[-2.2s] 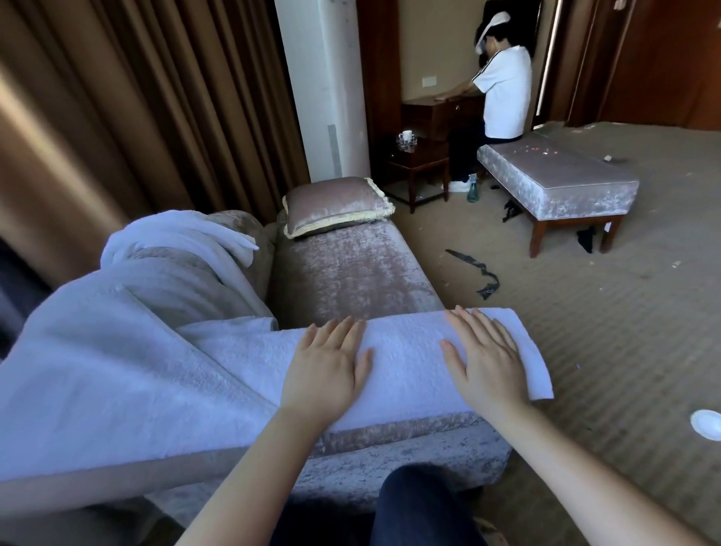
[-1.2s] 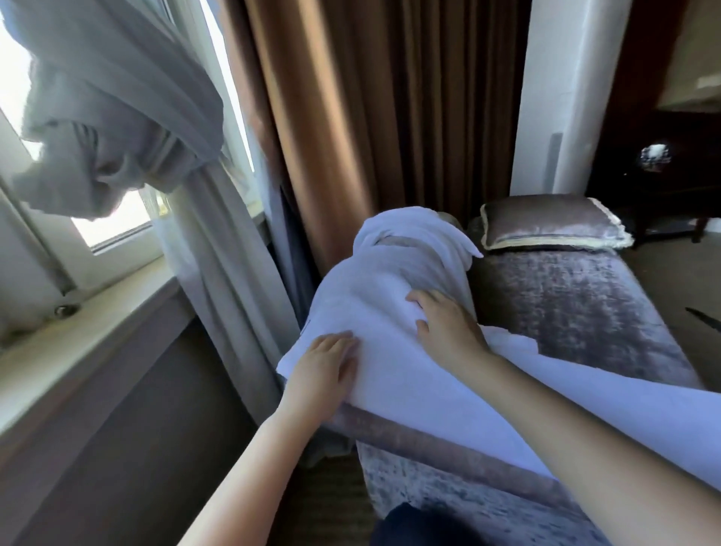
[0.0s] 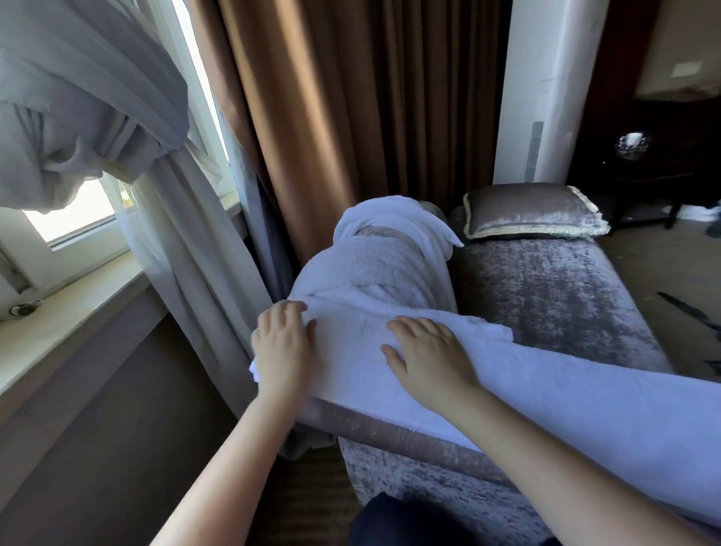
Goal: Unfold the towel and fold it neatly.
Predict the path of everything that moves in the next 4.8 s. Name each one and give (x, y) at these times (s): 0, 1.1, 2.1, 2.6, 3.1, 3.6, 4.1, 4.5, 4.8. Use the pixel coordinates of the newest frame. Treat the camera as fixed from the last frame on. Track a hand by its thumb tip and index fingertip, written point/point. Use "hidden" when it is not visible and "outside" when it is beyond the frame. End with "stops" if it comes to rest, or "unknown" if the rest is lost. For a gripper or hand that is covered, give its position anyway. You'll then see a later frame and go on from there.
white towel with red flower logo: (507, 400) (510, 397) (547, 412) (501, 411) (534, 396) (444, 374) (437, 377) (437, 377) (451, 383)
left hand: (306, 319)/(301, 314) (664, 373)/(638, 381) outside outside/(693, 435) (636, 325)/(602, 341) (467, 356)/(468, 360) (565, 379)/(537, 353) (536, 375)/(504, 352) (432, 359)/(422, 344)
right hand: (387, 348)/(396, 341) outside outside (712, 541)/outside (694, 477)/outside (630, 480)/(634, 411) (626, 408)/(619, 361) (586, 392)/(576, 345) (541, 383)/(543, 335)

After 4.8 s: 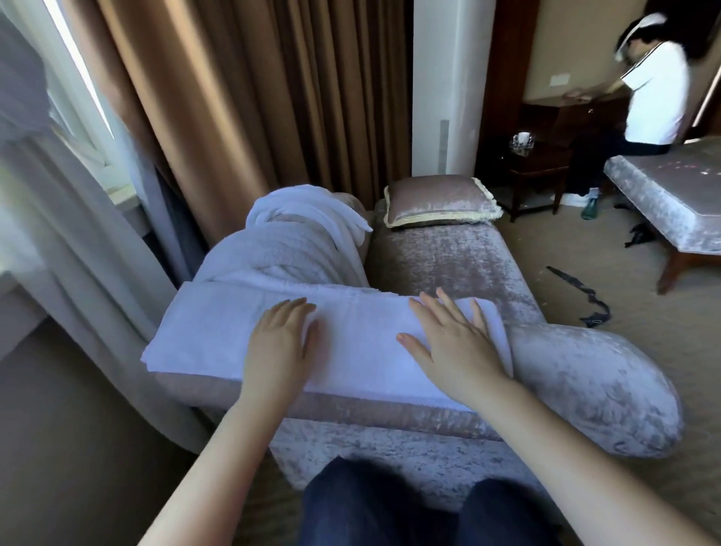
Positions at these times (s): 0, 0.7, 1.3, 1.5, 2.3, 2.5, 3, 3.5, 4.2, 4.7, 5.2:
white towel with red flower logo: (332, 343) (329, 343) (390, 345) (430, 346) (418, 349) stops
left hand: (314, 324)/(310, 314) (160, 335)/(157, 343) (418, 249)/(412, 243) (484, 285)/(467, 275) (403, 350)/(397, 306) (413, 356)/(413, 322) (445, 383)/(446, 375) (441, 382)/(440, 376) (457, 408)/(447, 387) (353, 273)/(356, 291) (371, 285)/(369, 277)
right hand: (397, 330)/(410, 294) (340, 325)/(352, 308) (428, 251)/(409, 169) (470, 280)/(448, 245) (495, 304)/(494, 287) (513, 311)/(497, 297) (491, 310)/(480, 296) (501, 302)/(487, 294) (499, 302)/(489, 299) (489, 302)/(517, 321) (487, 302)/(497, 278)

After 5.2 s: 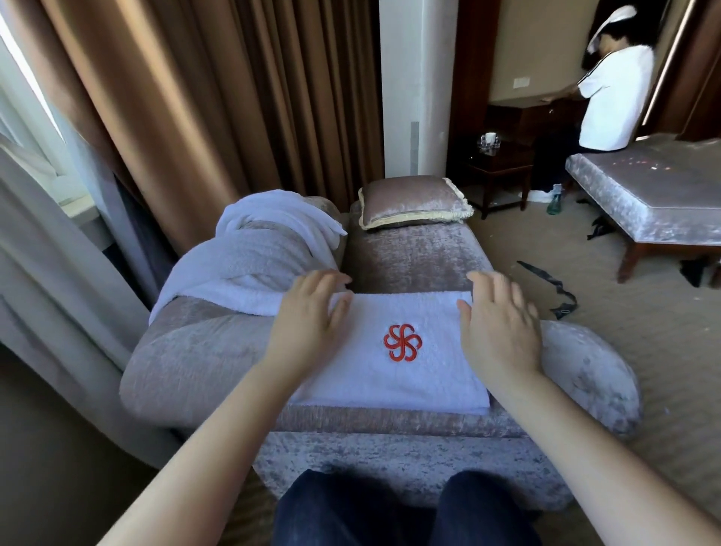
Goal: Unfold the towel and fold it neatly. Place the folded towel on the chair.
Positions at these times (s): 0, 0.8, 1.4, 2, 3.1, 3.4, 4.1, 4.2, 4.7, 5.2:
white towel with red flower logo: (392, 351) (388, 353) (473, 380) outside hidden hidden hidden hidden hidden hidden
left hand: (347, 292)/(345, 284) (310, 337)/(290, 341) (402, 358)/(375, 361) outside unknown
right hand: (461, 303)/(470, 280) (457, 353)/(478, 364) (565, 399)/(575, 396) outside unknown

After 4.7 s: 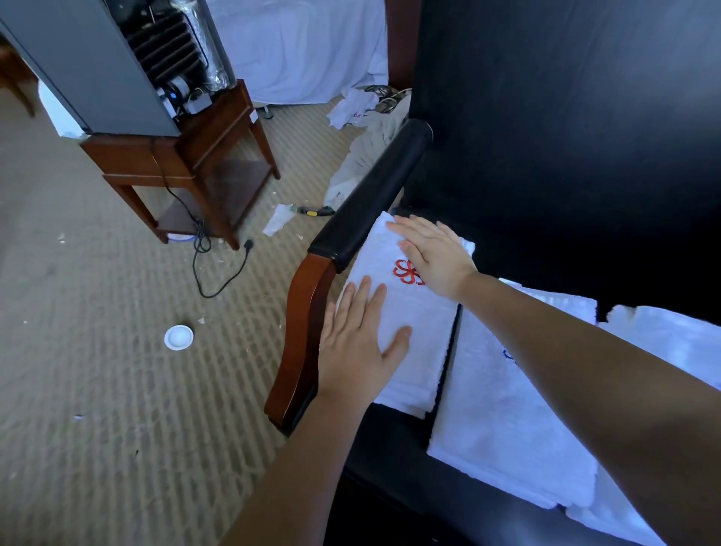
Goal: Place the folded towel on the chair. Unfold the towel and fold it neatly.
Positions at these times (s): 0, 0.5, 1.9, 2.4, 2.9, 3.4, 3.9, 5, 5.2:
left hand: (404, 326)/(379, 283) (384, 335)/(360, 286) unknown
right hand: (407, 239)/(391, 222) (433, 260)/(425, 240) unknown

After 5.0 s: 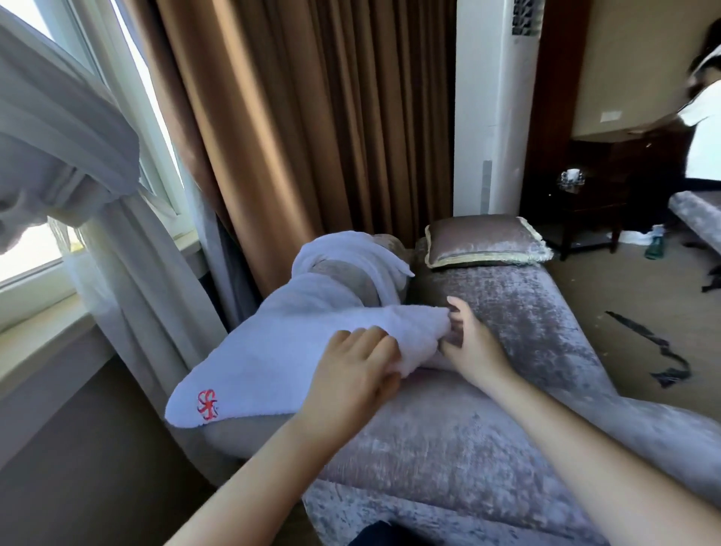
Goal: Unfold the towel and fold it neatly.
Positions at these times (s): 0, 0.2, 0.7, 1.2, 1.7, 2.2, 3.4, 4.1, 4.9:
white towel with red flower logo: (299, 355) (317, 374) (353, 398) (456, 362) (492, 300) (486, 229) outside (489, 517) (580, 520)
left hand: (388, 370)/(385, 361) (396, 448)/(390, 431) (399, 323)/(391, 320) (335, 290)/(312, 285) (330, 226)/(325, 226) (324, 129)/(315, 124) (241, 539)/(252, 526) outside/(498, 517) outside/(549, 541)
right hand: (436, 338)/(440, 304) (446, 358)/(436, 347) (491, 296)/(457, 289) (637, 235)/(630, 231) (714, 248)/(705, 248) (713, 121)/(706, 125) outside outside outside

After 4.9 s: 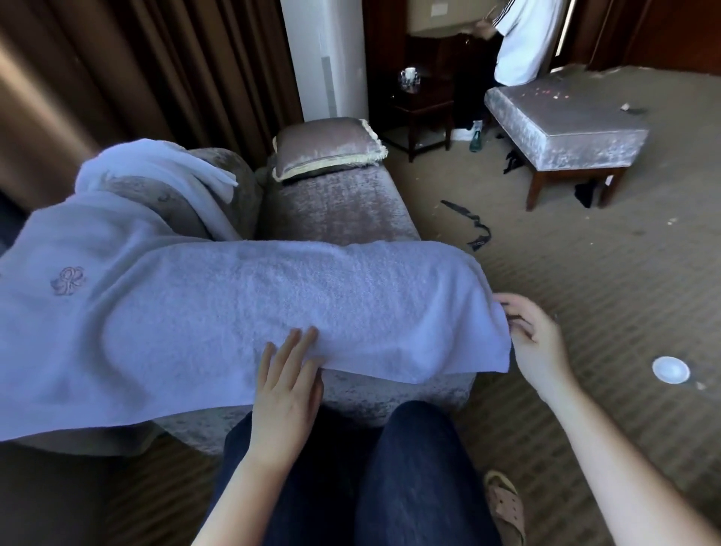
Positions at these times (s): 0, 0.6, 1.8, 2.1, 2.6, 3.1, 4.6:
white towel with red flower logo: (242, 315) (238, 317) (277, 254) (281, 263) (252, 263) (220, 255) (128, 250)
left hand: (311, 368)/(319, 360) (255, 389)/(260, 361) (223, 191)/(221, 199) (250, 205)/(246, 209) (323, 283)/(316, 274) (237, 265)/(244, 262) outside
right hand: (511, 326)/(489, 296) (534, 338)/(518, 329) (517, 238)/(519, 254) (495, 261)/(498, 276) (496, 279)/(498, 269) (478, 267)/(474, 248) (74, 179)/(79, 187)

